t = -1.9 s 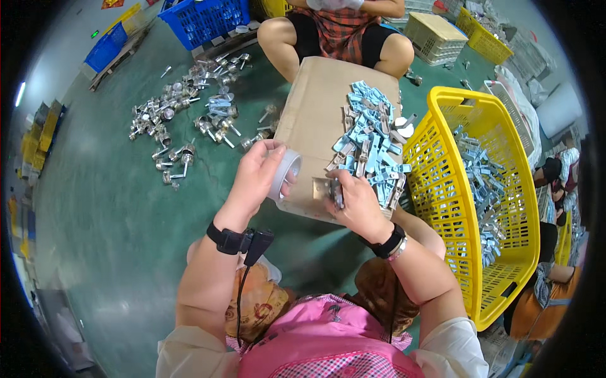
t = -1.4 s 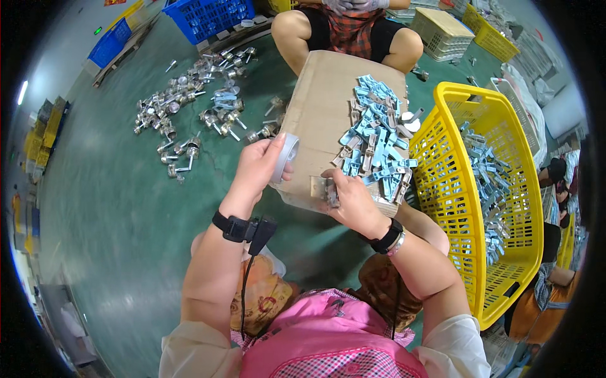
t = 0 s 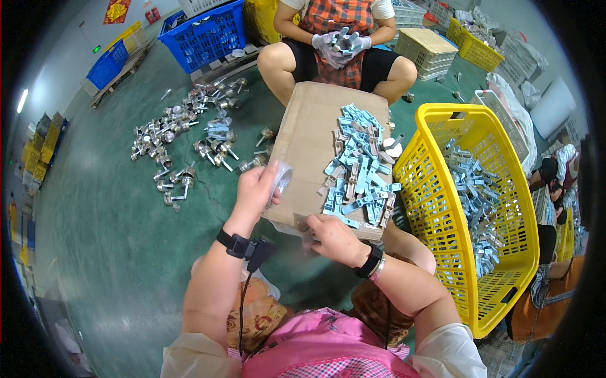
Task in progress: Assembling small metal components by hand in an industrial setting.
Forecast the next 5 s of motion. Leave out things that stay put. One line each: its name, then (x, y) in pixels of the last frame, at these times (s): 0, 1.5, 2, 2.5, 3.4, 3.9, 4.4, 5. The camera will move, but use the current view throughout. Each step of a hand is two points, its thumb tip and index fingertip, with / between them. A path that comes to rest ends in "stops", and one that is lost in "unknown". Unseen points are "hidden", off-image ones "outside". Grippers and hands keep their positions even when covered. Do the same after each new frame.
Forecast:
roll of clear tape: (280, 182) (290, 109) (293, 106) (290, 109) (294, 99) (228, 241) (249, 245) (286, 256)
metal scissors: (309, 238) (307, 246) (306, 247) (306, 247) (296, 240) (304, 239) (319, 238) (329, 251)
left hand: (275, 162)/(279, 179) (292, 84)/(291, 99) (293, 80)/(292, 96) (291, 82)/(290, 97) (271, 93)/(295, 113) (202, 231)/(229, 241) (247, 244)/(251, 258) (291, 258)/(290, 263)
right hand: (312, 241)/(310, 225) (315, 247)/(316, 235) (316, 247)/(316, 235) (316, 247)/(315, 235) (306, 245)/(308, 232) (306, 245)/(306, 231) (319, 242)/(314, 230) (328, 256)/(329, 244)

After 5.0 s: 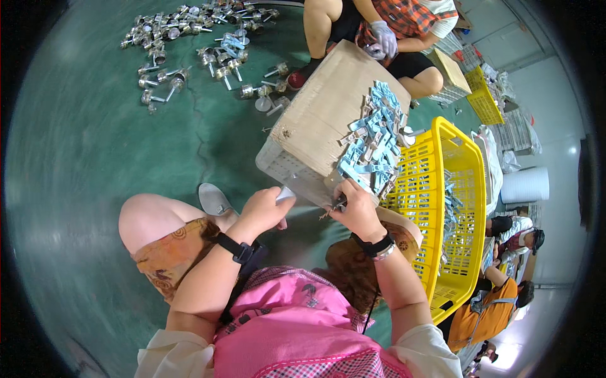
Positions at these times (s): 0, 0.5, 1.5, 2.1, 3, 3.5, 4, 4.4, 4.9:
left hand: (293, 199)/(285, 205) (303, 200)/(296, 206) (290, 194)/(282, 204) (296, 173)/(289, 164) stops

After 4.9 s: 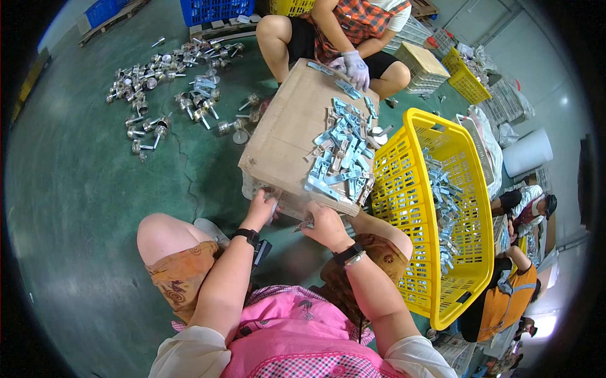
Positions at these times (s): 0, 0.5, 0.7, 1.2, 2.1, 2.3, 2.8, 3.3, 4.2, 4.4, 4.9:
roll of clear tape: (272, 212) (272, 211) (273, 211) (270, 213) (267, 210) (265, 209) (259, 211) (259, 210) (269, 208) (266, 216) (270, 212)
metal scissors: (306, 223) (305, 224) (306, 224) (295, 231) (292, 258) (289, 245) (288, 239) (287, 235) hidden hidden hidden
right hand: (305, 225)/(307, 211) (305, 225)/(306, 211) (305, 226)/(307, 211) (300, 231)/(300, 222) (293, 265)/(296, 256) (289, 251)/(292, 243) (291, 250)/(291, 249) (288, 242)/(289, 238) (281, 228)/(280, 212) (282, 233)/(279, 223) (291, 240)/(289, 227)

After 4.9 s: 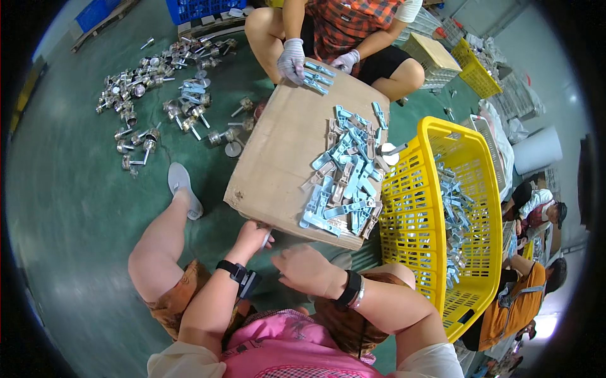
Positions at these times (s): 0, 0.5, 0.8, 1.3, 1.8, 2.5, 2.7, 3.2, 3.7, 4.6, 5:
roll of clear tape: (266, 237) (261, 239) (260, 240) (262, 240) (261, 239) (261, 240) (259, 241) (256, 240) (243, 233) (258, 237) (258, 237)
left hand: (271, 227)/(269, 225) (271, 222)/(269, 223) (270, 222)/(268, 223) (271, 222)/(269, 223) (271, 222)/(269, 221) (271, 222)/(269, 223) (270, 221)/(268, 223) (262, 224)/(264, 220) (249, 219)/(251, 219) (250, 218)/(252, 217) (262, 225)/(263, 220)
right hand: (286, 278)/(283, 265) (295, 279)/(293, 266) (296, 279)/(296, 265) (297, 277)/(296, 264) (297, 277)/(295, 265) (298, 274)/(295, 265) (296, 274)/(295, 265) (299, 278)/(296, 261) (509, 276)/(506, 240) (393, 278)/(390, 242) (311, 268)/(312, 246)

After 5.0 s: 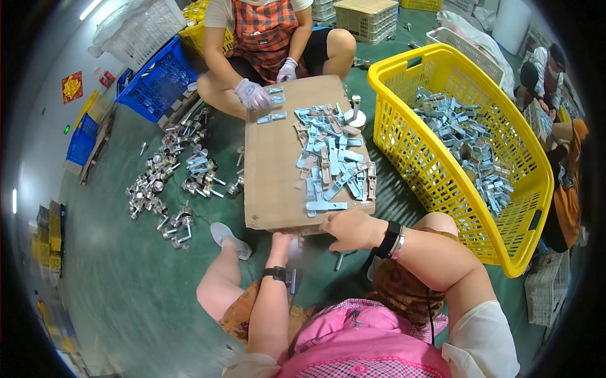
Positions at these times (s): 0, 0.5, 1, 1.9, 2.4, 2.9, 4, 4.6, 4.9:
right hand: (333, 247)/(326, 229) (311, 262)/(307, 246) (310, 262)/(304, 247) (316, 263)/(307, 247) (317, 263)/(308, 247) (323, 255)/(317, 240) (362, 255)/(359, 241) (343, 291)/(341, 281) (337, 288)/(337, 277)

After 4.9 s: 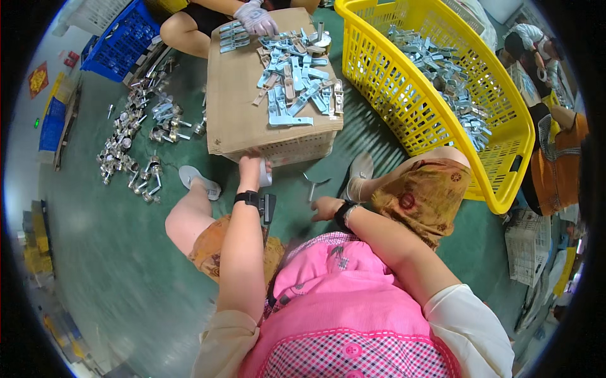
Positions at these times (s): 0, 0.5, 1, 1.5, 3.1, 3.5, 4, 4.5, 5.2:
metal scissors: (313, 185) (313, 185) (313, 185) (313, 185) (269, 149) (269, 150) stops
left hand: (259, 154)/(262, 154) (261, 168)/(261, 164) (261, 167)/(261, 164) (260, 162)/(262, 159) (260, 170)/(257, 162) (258, 170)/(255, 161) (259, 168)/(256, 159) stops
right hand: (313, 222)/(312, 210) (312, 208)/(311, 204) (309, 202)/(310, 200) (312, 207)/(313, 195) (297, 160)/(296, 159) (294, 163)/(287, 158) (293, 161)/(283, 156) (294, 163)/(286, 158) (296, 174)/(284, 156)

